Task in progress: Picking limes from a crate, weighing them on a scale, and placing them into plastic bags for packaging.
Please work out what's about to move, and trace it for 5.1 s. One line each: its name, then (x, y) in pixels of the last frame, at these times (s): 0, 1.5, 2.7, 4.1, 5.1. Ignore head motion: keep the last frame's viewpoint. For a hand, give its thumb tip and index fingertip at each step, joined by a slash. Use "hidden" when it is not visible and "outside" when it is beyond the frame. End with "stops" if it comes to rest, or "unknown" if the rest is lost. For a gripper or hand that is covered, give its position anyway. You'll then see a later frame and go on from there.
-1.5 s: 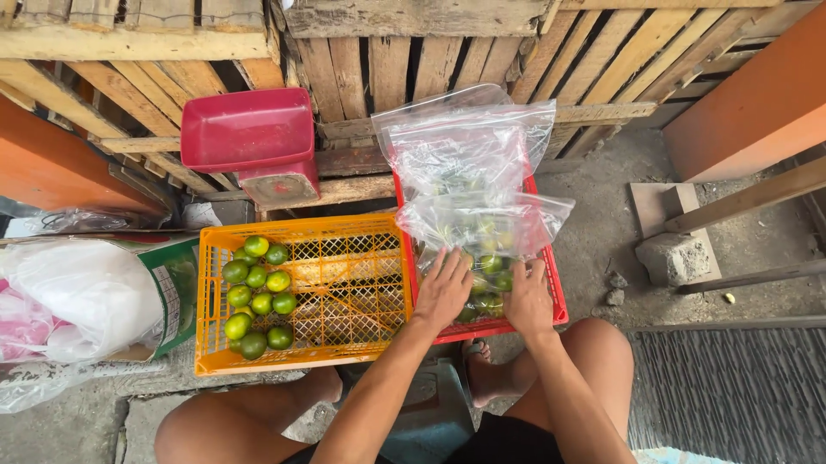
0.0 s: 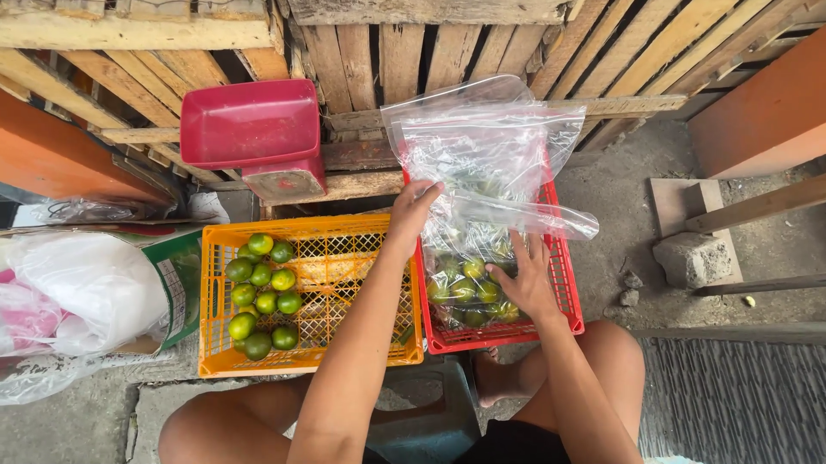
clear zip bag filled with limes: (480, 264) (467, 255) (366, 253) stops
left hand: (442, 183)/(432, 181) (382, 269)/(378, 245) (260, 318)/(259, 301) (261, 310)/(236, 278) (303, 295)/(314, 284)
right hand: (486, 267)/(510, 226) (472, 278)/(484, 245) (308, 370)/(319, 356) (289, 319)/(286, 282) (325, 328)/(319, 296)

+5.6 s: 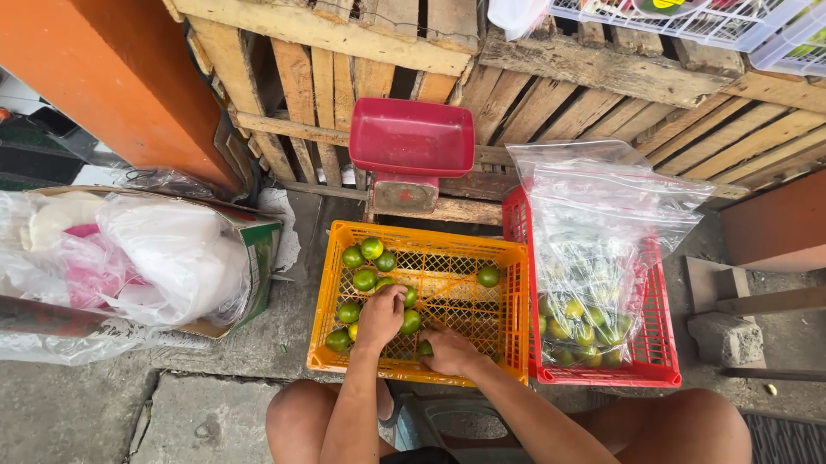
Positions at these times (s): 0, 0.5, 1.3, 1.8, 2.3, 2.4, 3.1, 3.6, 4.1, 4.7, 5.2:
light green lime: hidden (414, 280) (395, 150) (381, 154) stops
dark green lime: (426, 348) (454, 351) (454, 351) (451, 352) (438, 251) (441, 184) (396, 135) stops
olive green lime: (488, 276) (488, 276) (488, 276) (488, 276) (488, 276) (488, 276) (488, 276) (483, 270) (462, 157) (433, 130) (433, 130)
left hand: (397, 298)/(406, 291) (367, 288)/(375, 278) (369, 286)/(376, 277) (373, 287)/(378, 279) (374, 289)/(380, 280) (373, 289)/(379, 280) (373, 286)/(380, 276) (379, 291)/(385, 281) (379, 288)/(386, 279) (360, 301)/(354, 279) (394, 327)/(389, 305)
right hand: (419, 358)/(420, 340) (425, 279)/(418, 268) (429, 152)/(430, 138) (441, 334)/(443, 316) (430, 259)/(435, 240) (429, 193)/(443, 167) (465, 148)/(466, 143) (479, 296)/(473, 279) (451, 171)/(462, 142) (463, 148)/(464, 123) (409, 314)/(398, 288)

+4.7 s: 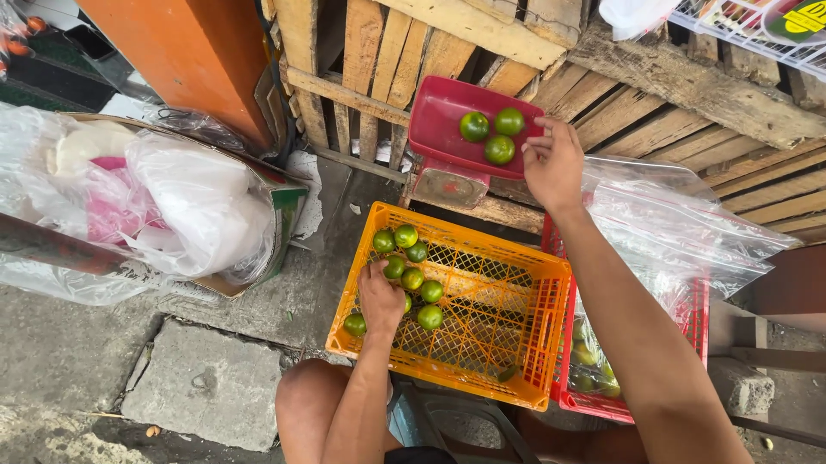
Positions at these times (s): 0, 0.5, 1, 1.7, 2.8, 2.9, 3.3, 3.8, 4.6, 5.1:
small bright green lime: (431, 290) (431, 290) (434, 270) (444, 136) stops
round green lime: hidden hidden (415, 341) (415, 341) (468, 140) (468, 126) (468, 120) (471, 147) stops
large yellow-green lime: (430, 316) (432, 318) (452, 349) (452, 349) (452, 349) (452, 349) (452, 349) (454, 350) (481, 112) (449, 113)
left hand: (387, 286)/(384, 263) (415, 319)/(412, 294) (414, 328)/(411, 315) (397, 313)/(400, 294) (391, 307)/(384, 289) (392, 305)/(385, 287) (396, 307)/(383, 289) (391, 311)/(385, 287) (391, 308)/(387, 283) (377, 295)/(376, 277)
right hand: (530, 148)/(538, 122) (436, 310)/(429, 281) (435, 280)/(434, 256) (496, 160)/(494, 150) (454, 145)/(465, 120) (452, 137)/(464, 112) (458, 131)/(459, 113) (453, 335)/(449, 323) (465, 121)/(479, 99) (489, 128)/(484, 121)

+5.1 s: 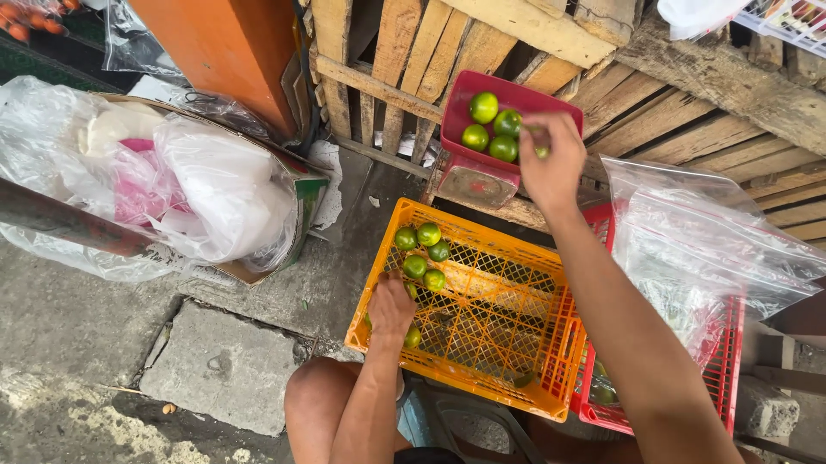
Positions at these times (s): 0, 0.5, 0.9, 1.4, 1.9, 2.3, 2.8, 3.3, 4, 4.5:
left hand: (395, 293)/(395, 276) (437, 295)/(438, 283) (443, 336)/(451, 327) (380, 340)/(384, 306) (358, 319)/(366, 301) (367, 308)/(376, 297) (400, 276)/(409, 268) (398, 275)/(408, 262) (438, 286)/(447, 271) (684, 76)/outside
right hand: (525, 131)/(522, 124) (506, 390)/(503, 382) (507, 380)/(504, 382) (505, 378)/(502, 379) (470, 371)/(464, 364) (442, 339)/(439, 330) (707, 58)/(698, 46) outside outside outside

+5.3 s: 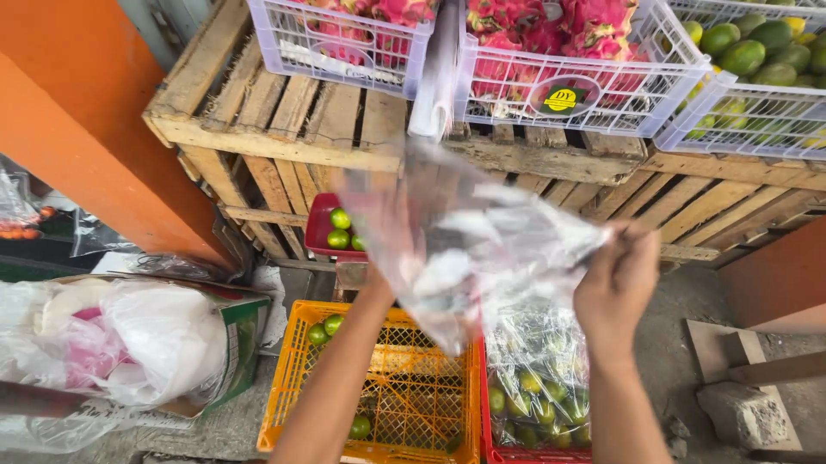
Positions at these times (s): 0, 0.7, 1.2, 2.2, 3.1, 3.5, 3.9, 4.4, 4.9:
empty clear zip bag: (465, 238) (381, 428) (383, 419) (405, 410) (400, 405) (401, 406) (405, 409) (391, 407) (406, 404)
left hand: (422, 225)/(401, 184) (357, 449)/(357, 410) (330, 427)/(278, 429) (399, 433)/(403, 449) (415, 439)/(412, 431) (409, 442)/(413, 447) (415, 457)/(418, 462) (400, 455)/outside (414, 456)/outside
right hand: (613, 246)/(602, 235) (462, 450)/(461, 434) (458, 438)/(467, 411) outside/(427, 450) (432, 461)/outside outside/(420, 449) outside outside outside

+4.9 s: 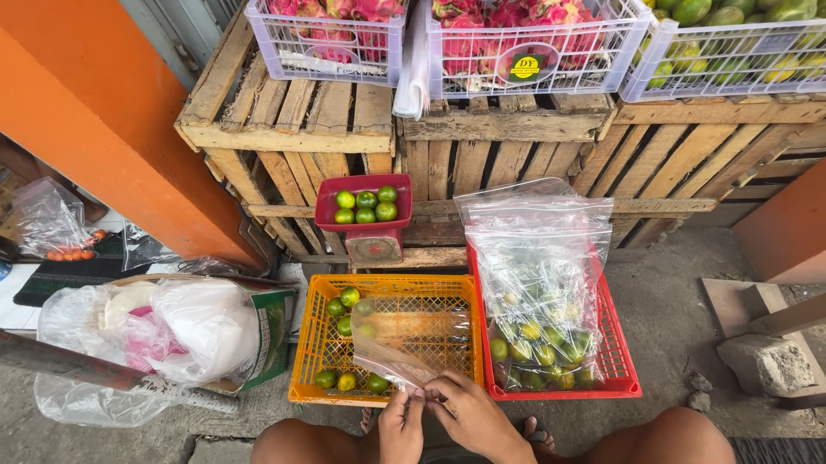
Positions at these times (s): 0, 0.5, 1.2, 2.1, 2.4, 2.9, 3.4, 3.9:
empty clear zip bag: (407, 345) (403, 342) (410, 337) (428, 333) (443, 352) (455, 356) (448, 367) (440, 377)
left hand: (418, 392)/(424, 402) (423, 393)/(427, 403) (436, 397)/(430, 405) (429, 387)/(425, 391) (427, 385)/(420, 389) (397, 390)/(397, 388) (389, 381)/(385, 395) (418, 403)/(425, 373)
right hand: (428, 404)/(424, 396) (425, 402)/(422, 392) (442, 392)/(438, 388) (461, 382)/(457, 373) (459, 377)/(452, 365) (531, 357)/(526, 339) (508, 361)/(502, 350) (482, 375)/(470, 370)

